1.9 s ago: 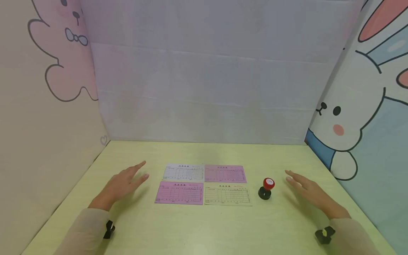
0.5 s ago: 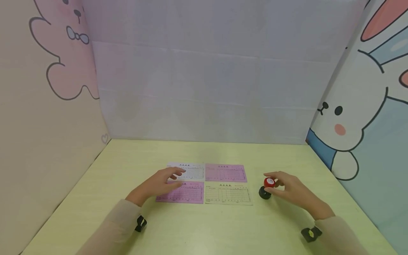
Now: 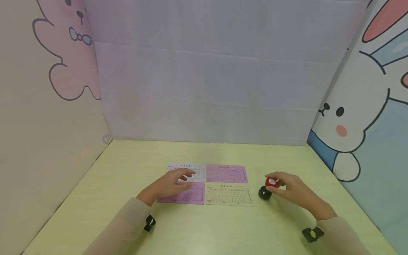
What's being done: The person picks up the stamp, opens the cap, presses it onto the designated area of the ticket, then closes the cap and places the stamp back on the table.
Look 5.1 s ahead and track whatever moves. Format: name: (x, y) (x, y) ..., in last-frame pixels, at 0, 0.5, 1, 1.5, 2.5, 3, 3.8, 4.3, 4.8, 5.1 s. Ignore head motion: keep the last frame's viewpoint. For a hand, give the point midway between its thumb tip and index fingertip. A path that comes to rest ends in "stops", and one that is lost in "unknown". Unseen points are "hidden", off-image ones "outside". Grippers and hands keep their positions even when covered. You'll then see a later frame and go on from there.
red-handled stamp: (268, 188) (262, 187) (254, 184) (247, 187) (239, 185) (239, 185) (239, 185) (238, 183) (243, 184) (244, 183)
round black stamp cap: (264, 195) (254, 192) (244, 186) (236, 187) (227, 184) (227, 184) (227, 184) (226, 182) (222, 177) (220, 178)
left hand: (193, 180) (207, 183) (220, 182) (228, 183) (230, 184) (230, 184) (229, 184) (229, 183) (224, 178) (223, 178)
right hand: (265, 184) (264, 184) (260, 182) (253, 185) (244, 184) (244, 184) (243, 185) (243, 183) (248, 183) (250, 182)

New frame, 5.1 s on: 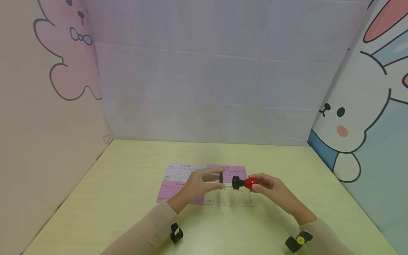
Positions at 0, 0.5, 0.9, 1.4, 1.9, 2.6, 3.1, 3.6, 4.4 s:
red-handled stamp: (245, 183) (247, 183) (249, 182) (252, 180) (257, 180) (272, 180) (281, 180) (284, 180) (284, 179)
round black stamp cap: (221, 178) (220, 177) (219, 178) (221, 178) (227, 181) (239, 189) (253, 197) (261, 201) (262, 200)
left hand: (224, 178) (222, 177) (221, 178) (222, 178) (227, 182) (241, 191) (255, 200) (262, 202) (262, 201)
right hand: (250, 182) (252, 182) (253, 180) (256, 179) (261, 177) (277, 177) (285, 178) (288, 177) (289, 176)

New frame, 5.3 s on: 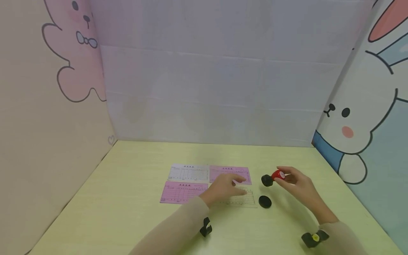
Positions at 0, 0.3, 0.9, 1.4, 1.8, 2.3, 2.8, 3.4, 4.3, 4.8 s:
red-handled stamp: (273, 178) (268, 178) (249, 175) (243, 176) (240, 177) (231, 175) (221, 172) (207, 168) (202, 170) (202, 171)
left hand: (245, 187) (232, 179) (198, 168) (178, 167) (174, 168) stops
right hand: (275, 173) (269, 172) (250, 170) (243, 171) (240, 171) (230, 170) (219, 168) (203, 163) (198, 165) (196, 164)

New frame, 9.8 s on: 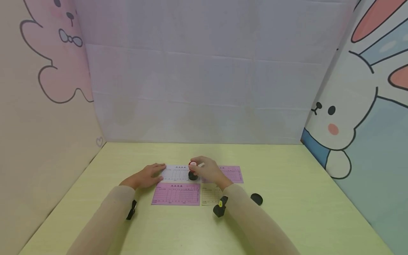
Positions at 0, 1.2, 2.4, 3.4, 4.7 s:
red-handled stamp: (193, 171) (210, 164) (230, 166) (238, 171) (237, 172)
right hand: (189, 164) (208, 158) (228, 160) (236, 164) (235, 166)

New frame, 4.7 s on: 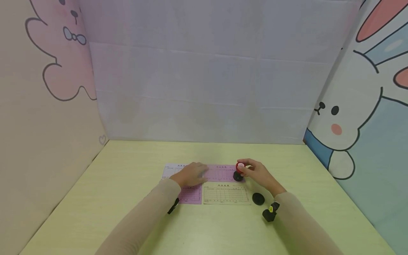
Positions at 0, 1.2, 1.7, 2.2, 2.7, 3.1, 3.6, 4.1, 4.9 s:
right hand: (237, 165) (236, 166) (237, 166) (236, 166) (236, 166) (236, 166) (237, 166) (237, 165) (243, 156)

